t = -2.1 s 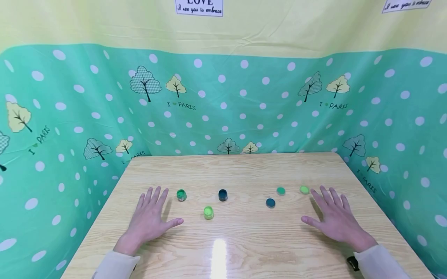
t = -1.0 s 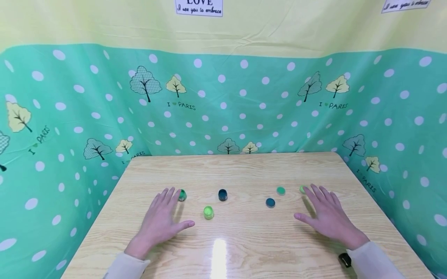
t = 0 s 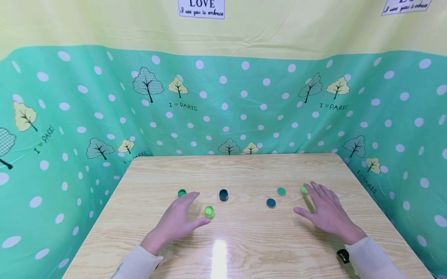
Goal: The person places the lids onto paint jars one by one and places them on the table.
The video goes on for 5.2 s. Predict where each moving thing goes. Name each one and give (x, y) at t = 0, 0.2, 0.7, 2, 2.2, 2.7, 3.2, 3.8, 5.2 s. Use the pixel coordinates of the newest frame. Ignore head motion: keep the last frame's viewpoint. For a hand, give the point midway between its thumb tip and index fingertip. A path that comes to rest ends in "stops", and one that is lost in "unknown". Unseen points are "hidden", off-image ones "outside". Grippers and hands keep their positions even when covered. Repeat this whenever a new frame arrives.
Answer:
light green paint jar: (210, 212) (210, 212) (210, 212) (209, 212) (209, 213) (212, 216) (216, 218) stops
left hand: (201, 208) (204, 208) (207, 210) (208, 220) (208, 220) (210, 222) (215, 223) stops

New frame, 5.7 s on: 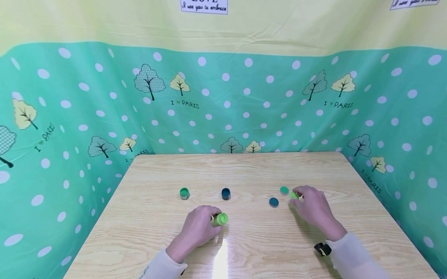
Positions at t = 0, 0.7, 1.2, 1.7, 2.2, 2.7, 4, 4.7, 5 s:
light green paint jar: (221, 219) (222, 220) (224, 222) (225, 222) (228, 224) (230, 224) stops
light green jar lid: (294, 196) (281, 202) (274, 205) (266, 209) (259, 212) (253, 216) (242, 224) (238, 224) (238, 224)
left hand: (219, 225) (220, 226) (221, 228) (223, 229) (226, 229) (229, 229) (231, 233) stops
right hand: (291, 197) (278, 204) (269, 209) (262, 212) (254, 215) (249, 219) (238, 228) (235, 228) (234, 227)

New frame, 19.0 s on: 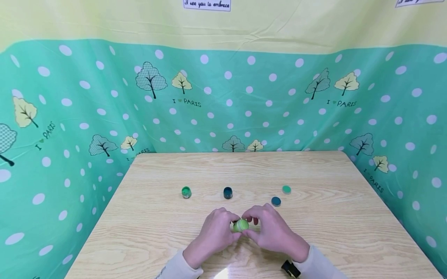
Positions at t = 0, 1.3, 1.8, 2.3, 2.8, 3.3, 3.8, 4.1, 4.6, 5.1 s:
right hand: (240, 230) (239, 229) (239, 229) (239, 231) (239, 231) (240, 231) (240, 230) (240, 230) (240, 224) (242, 221)

